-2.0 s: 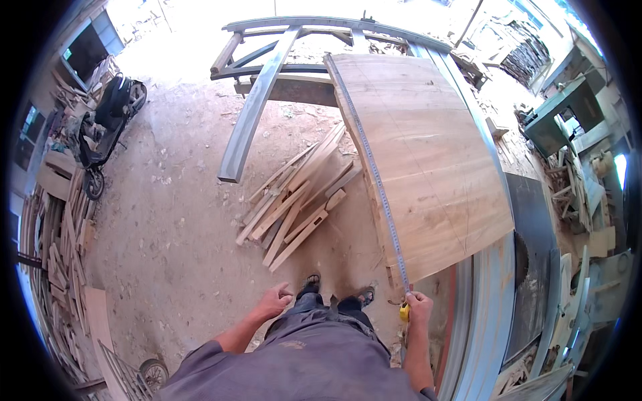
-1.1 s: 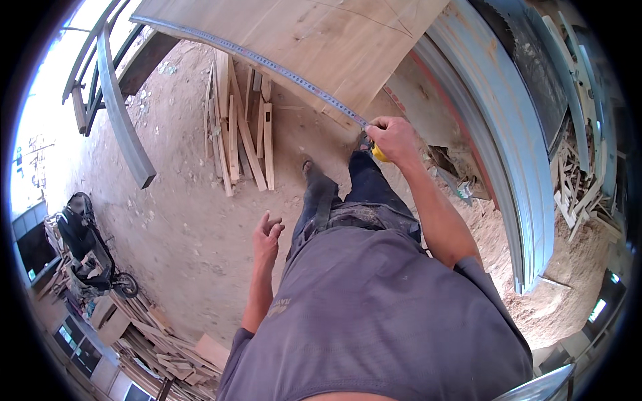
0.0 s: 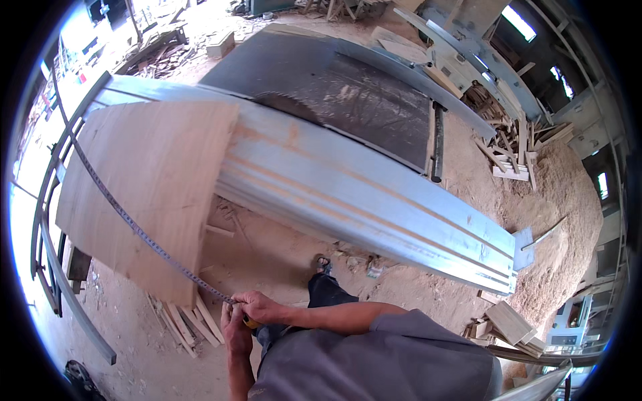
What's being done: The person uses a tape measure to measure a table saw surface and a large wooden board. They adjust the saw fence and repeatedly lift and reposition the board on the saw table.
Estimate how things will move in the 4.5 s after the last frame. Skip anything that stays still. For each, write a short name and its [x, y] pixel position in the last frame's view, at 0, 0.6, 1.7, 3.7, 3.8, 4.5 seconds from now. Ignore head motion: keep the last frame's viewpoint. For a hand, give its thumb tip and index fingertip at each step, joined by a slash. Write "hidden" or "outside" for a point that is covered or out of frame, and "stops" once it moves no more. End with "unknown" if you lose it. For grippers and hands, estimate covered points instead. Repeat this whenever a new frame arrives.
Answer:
yellow tape measure: [249, 321] [286, 281] [289, 197] [293, 193] stops
left hand: [238, 306]/[237, 293] [282, 286]/[288, 293] [290, 199]/[287, 213] [290, 202]/[289, 212] [290, 202]/[289, 212] [287, 200]/[284, 211]
right hand: [237, 307]/[232, 309] [320, 175]/[317, 183] [343, 94]/[343, 96] stops

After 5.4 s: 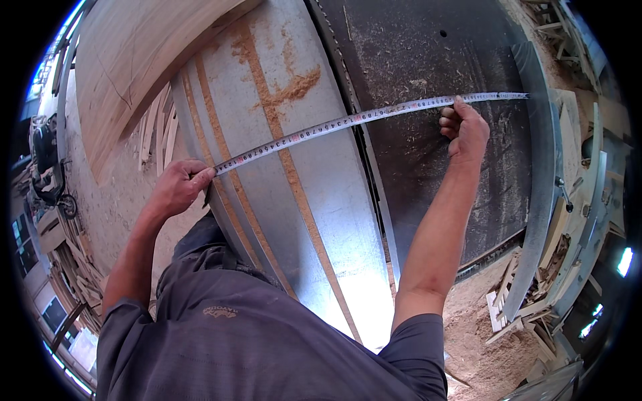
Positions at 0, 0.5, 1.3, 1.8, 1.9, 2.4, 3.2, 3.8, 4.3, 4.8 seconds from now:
yellow tape measure: [201, 176] [201, 178] [286, 245] [336, 313] [337, 325] [355, 362] [351, 361] [358, 370] [370, 370] [363, 330]
large wooden board: [135, 55] [135, 55] [135, 55] [135, 55] [135, 55] [135, 55] [135, 55] [135, 55] [147, 113] [150, 153]
left hand: [210, 172]/[203, 181] [211, 173]/[204, 182] [288, 263]/[295, 239] [223, 269]/[230, 247] [211, 302]/[222, 278] outside [258, 304]/[264, 299] [235, 275]/[237, 265] [207, 219]/[197, 207] [217, 242]/[210, 231]
right hand: [458, 98]/[453, 104] [460, 97]/[455, 103] [307, 233]/[302, 237] [350, 309]/[350, 303] [351, 323]/[354, 318] [361, 359]/[363, 358] [356, 360]/[362, 363] [361, 371]/[367, 372] [374, 370]/[381, 370] [374, 330]/[377, 317]

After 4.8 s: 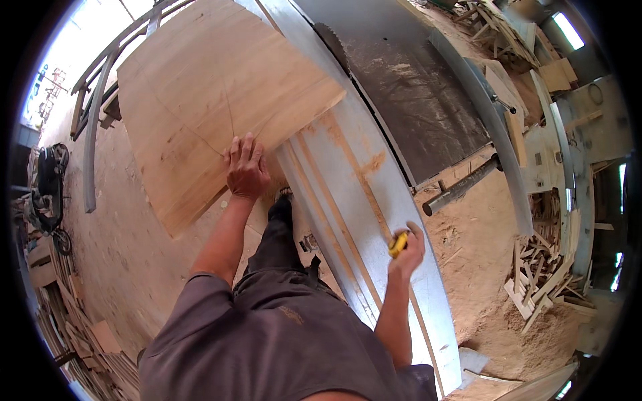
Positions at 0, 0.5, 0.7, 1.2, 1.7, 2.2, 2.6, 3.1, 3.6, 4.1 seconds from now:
yellow tape measure: [399, 244] [330, 180] [315, 154] [307, 122] [278, 119] [272, 112] [266, 105] [273, 101] [270, 102] [286, 135]
large wooden board: [216, 100] [212, 84] [215, 39] stops
left hand: [263, 155]/[259, 143] [249, 124]/[246, 111] [285, 123]/[283, 109] [312, 128]/[316, 108] [276, 128]/[273, 130] [268, 123]/[262, 131] [273, 106]/[266, 112] [279, 104]/[273, 107] [275, 105]/[269, 109] [296, 135]/[293, 133]
right hand: [410, 235]/[407, 224] [343, 168]/[340, 161] [328, 143]/[324, 139] [314, 116]/[312, 117] [363, 98]/[363, 101] [394, 86]/[392, 91] [418, 75]/[417, 77] [422, 73]/[421, 75] [420, 72]/[419, 75] [333, 161]/[328, 170]

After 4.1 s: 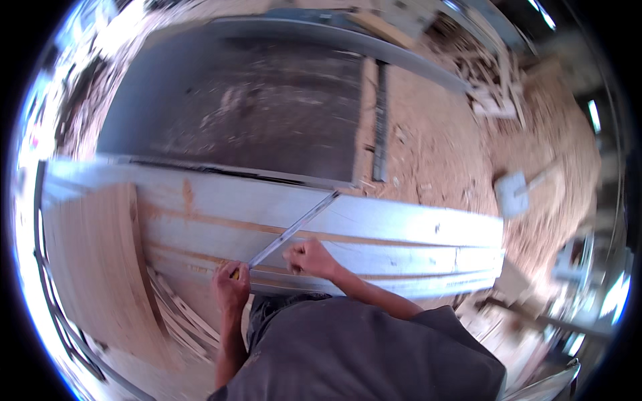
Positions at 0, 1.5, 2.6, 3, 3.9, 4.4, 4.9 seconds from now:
yellow tape measure: [237, 274] [471, 271] [478, 272] [476, 265] [470, 217] [406, 142] [372, 93]
dark metal socket wrench: hidden hidden hidden hidden [362, 29] [357, 25] [415, 26]
left hand: [241, 266]/[237, 264] [474, 268]/[474, 264] [478, 260]/[475, 262] [473, 263]/[472, 267] [465, 214]/[465, 217] [400, 137]/[396, 135] [371, 88]/[363, 85]
right hand: [285, 252]/[290, 260] [500, 310]/[500, 307] [525, 179]/[525, 178] [506, 124]/[501, 120] [400, 24]/[392, 22] [367, 45]/[361, 44] [428, 51]/[422, 53]

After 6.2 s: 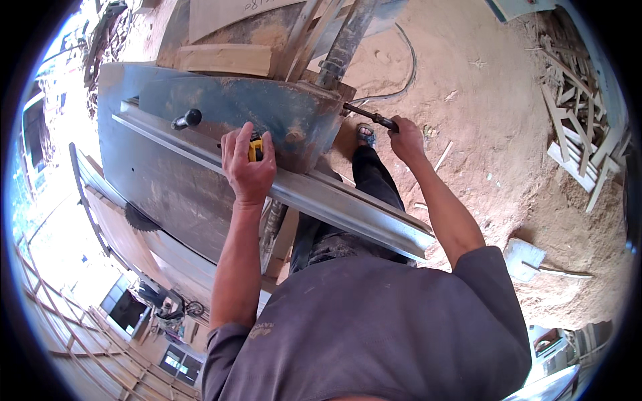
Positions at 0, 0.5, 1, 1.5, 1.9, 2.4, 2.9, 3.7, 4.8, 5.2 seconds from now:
yellow tape measure: [255, 148] [257, 147] hidden hidden hidden hidden [264, 163] [244, 154] [224, 205] [200, 231]
dark metal socket wrench: [373, 117] [380, 119] [404, 111] [381, 97] [384, 102] [381, 77] [386, 130] [374, 113] [212, 189] hidden
left hand: [268, 135]/[254, 123] [267, 133]/[252, 123] [320, 170]/[315, 156] [320, 170]/[316, 156] [320, 170]/[315, 156] [319, 171]/[314, 155] [276, 151]/[263, 141] [257, 143]/[244, 133] [220, 204]/[220, 184] [189, 238]/[189, 216]
right hand: [388, 129]/[390, 123] [401, 132]/[404, 125] [423, 126]/[427, 121] [394, 95]/[398, 91] [399, 107]/[403, 101] [395, 98]/[401, 93] [407, 153]/[413, 145] [392, 131]/[393, 125] [291, 163]/[271, 136] [203, 227]/[204, 220]

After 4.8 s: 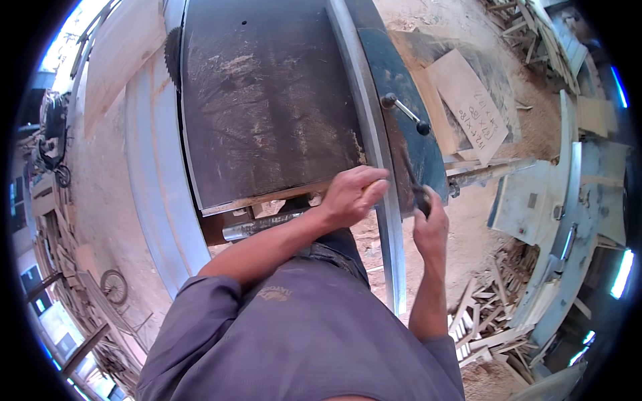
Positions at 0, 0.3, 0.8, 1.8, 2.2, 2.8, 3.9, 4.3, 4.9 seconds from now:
yellow tape measure: [371, 185] [288, 163] [170, 137] [176, 104] [177, 103] [180, 101] stops
left hand: [384, 187]/[385, 172] [295, 162]/[294, 140] [176, 131]/[174, 132] [171, 98]/[169, 98] stops
right hand: [420, 211]/[428, 189] [296, 164]/[297, 160] [337, 57]/[338, 60] [342, 35]/[342, 39] [344, 35]/[343, 39] [347, 37]/[345, 41] [345, 36]/[345, 42] [341, 44]/[342, 47] [341, 41]/[342, 45]

